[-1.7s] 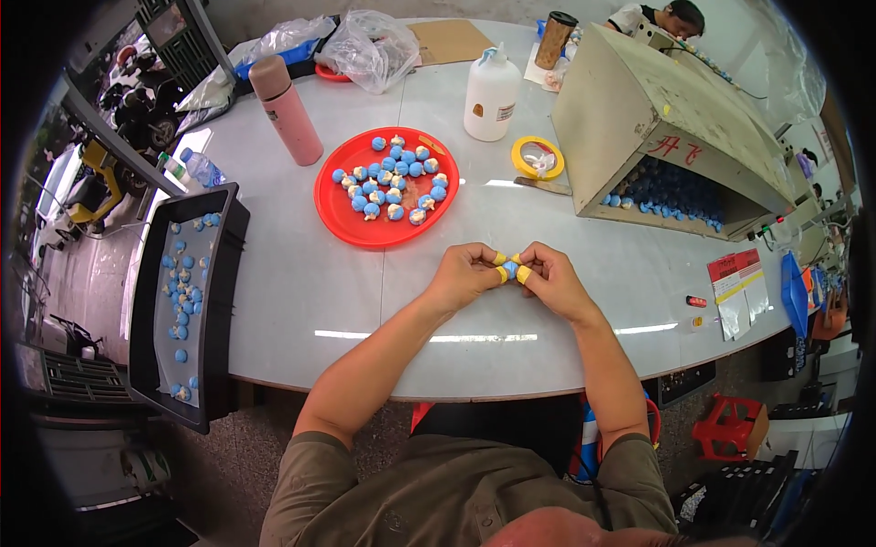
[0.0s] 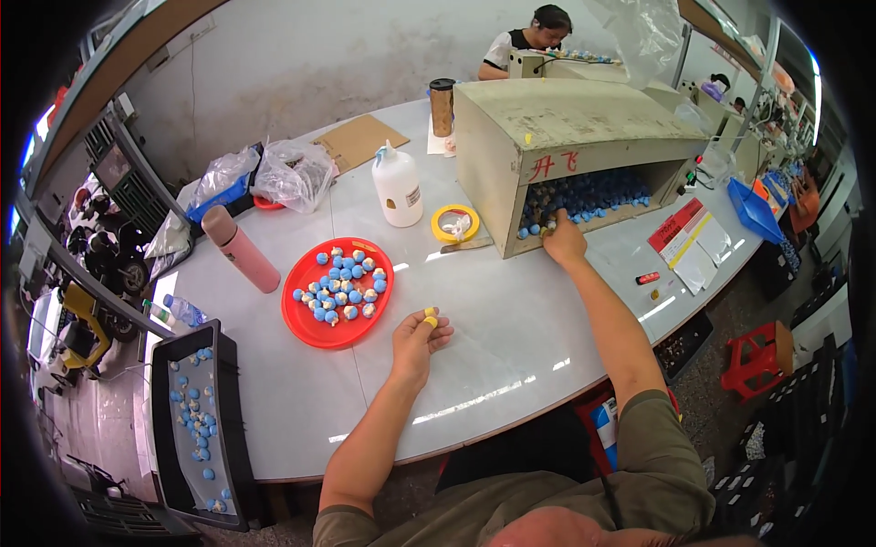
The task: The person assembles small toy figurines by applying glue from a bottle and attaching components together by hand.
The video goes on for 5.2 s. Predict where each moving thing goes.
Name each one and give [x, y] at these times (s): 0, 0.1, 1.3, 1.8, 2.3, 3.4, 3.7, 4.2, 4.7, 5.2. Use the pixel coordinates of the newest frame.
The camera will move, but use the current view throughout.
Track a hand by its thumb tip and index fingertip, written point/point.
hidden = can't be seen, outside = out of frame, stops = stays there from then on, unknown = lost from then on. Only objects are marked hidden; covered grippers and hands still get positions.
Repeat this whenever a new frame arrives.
blue and white toy figurine: [434, 319] [433, 320] [451, 336] [453, 338] [467, 341] stops
small translucent glue bottle: [650, 295] [650, 295] [657, 292] [504, 296] [501, 324] [497, 337] stops
left hand: [430, 316]/[437, 311] [432, 316]/[439, 312] [444, 330]/[457, 325] [457, 337]/[456, 327] [468, 342]/[469, 333] stops
right hand: [546, 232]/[553, 213] [551, 232]/[560, 214] [652, 298]/[673, 291] [501, 307]/[503, 285] [493, 326]/[491, 315] [487, 342]/[491, 331] stops

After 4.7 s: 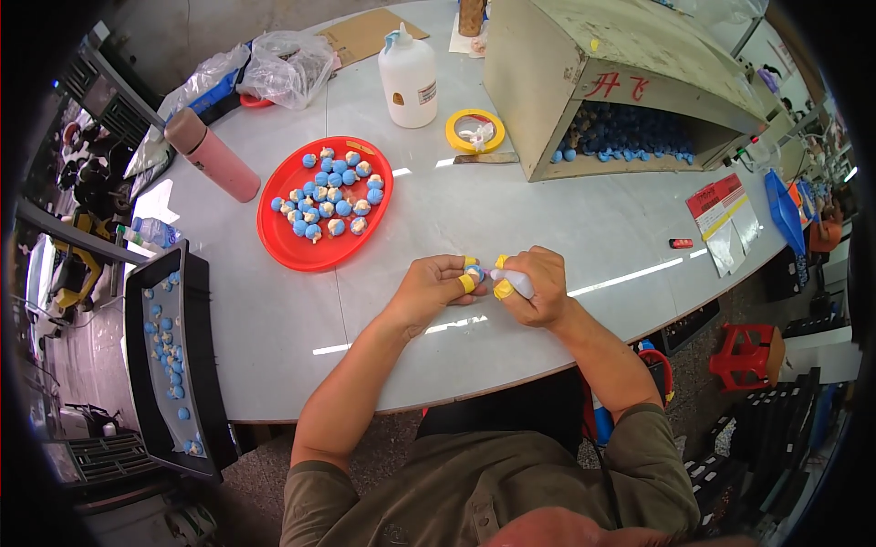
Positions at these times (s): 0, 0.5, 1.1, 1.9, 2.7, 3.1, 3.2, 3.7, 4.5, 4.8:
blue and white toy figurine: [475, 275] [473, 275] [465, 267] [465, 267] [450, 233] [455, 229] [450, 231] [484, 229] [467, 243] [466, 244]
small translucent glue bottle: [516, 282] [515, 279] [588, 238] [667, 255] hidden hidden hidden hidden [679, 265] [679, 265]
small blue toy cap piece: hidden hidden hidden hidden [487, 235] [463, 230] [462, 236] hidden hidden hidden
left hand: [477, 274]/[478, 265] [476, 275]/[479, 265] [466, 269]/[468, 255] [470, 269]/[469, 258] [459, 231]/[450, 224] [457, 228]/[449, 220] [454, 229]/[448, 221] [455, 235]/[462, 225] [456, 244]/[459, 236] [458, 245]/[459, 237]
right hand: [500, 282]/[508, 270] [499, 278]/[506, 265] [584, 243]/[591, 221] [662, 239]/[673, 232] [494, 225]/[500, 226] [464, 228]/[469, 226] [464, 233]/[466, 226] [480, 228]/[478, 214] [483, 248]/[472, 229] [482, 247]/[471, 230]

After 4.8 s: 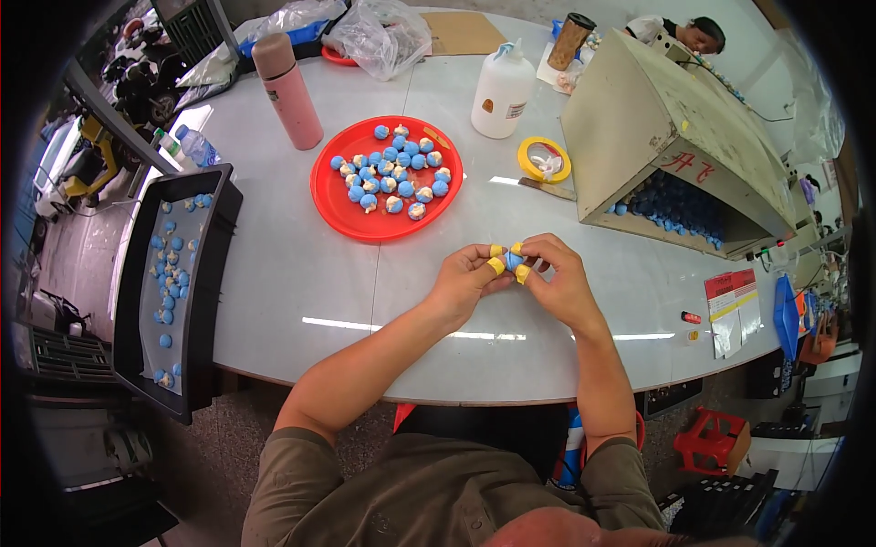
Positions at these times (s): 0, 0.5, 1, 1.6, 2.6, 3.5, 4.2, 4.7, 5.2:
blue and white toy figurine: [512, 260] [510, 265] [501, 266] [500, 275] [501, 280] [499, 252] [502, 262] stops
left hand: [503, 259]/[504, 251] [504, 261]/[507, 256] [499, 257]/[505, 262] [500, 259]/[503, 269] [501, 262]/[505, 271] [491, 245]/[493, 244] [494, 265]/[497, 257] stops
right hand: [527, 267]/[523, 249] [527, 266]/[523, 253] [510, 262]/[513, 267] [509, 263]/[513, 277] [512, 265]/[515, 280] [514, 252]/[511, 248] [514, 264]/[511, 260] stops

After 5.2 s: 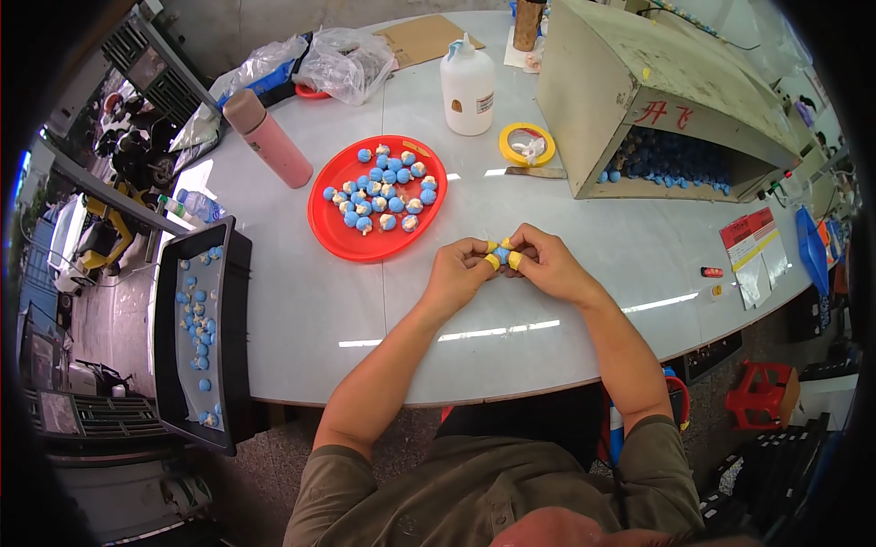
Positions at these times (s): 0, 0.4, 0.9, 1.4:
left hand: [494, 260]/[496, 248] [494, 263]/[497, 251] [491, 248]/[498, 245] [486, 243]/[495, 249]

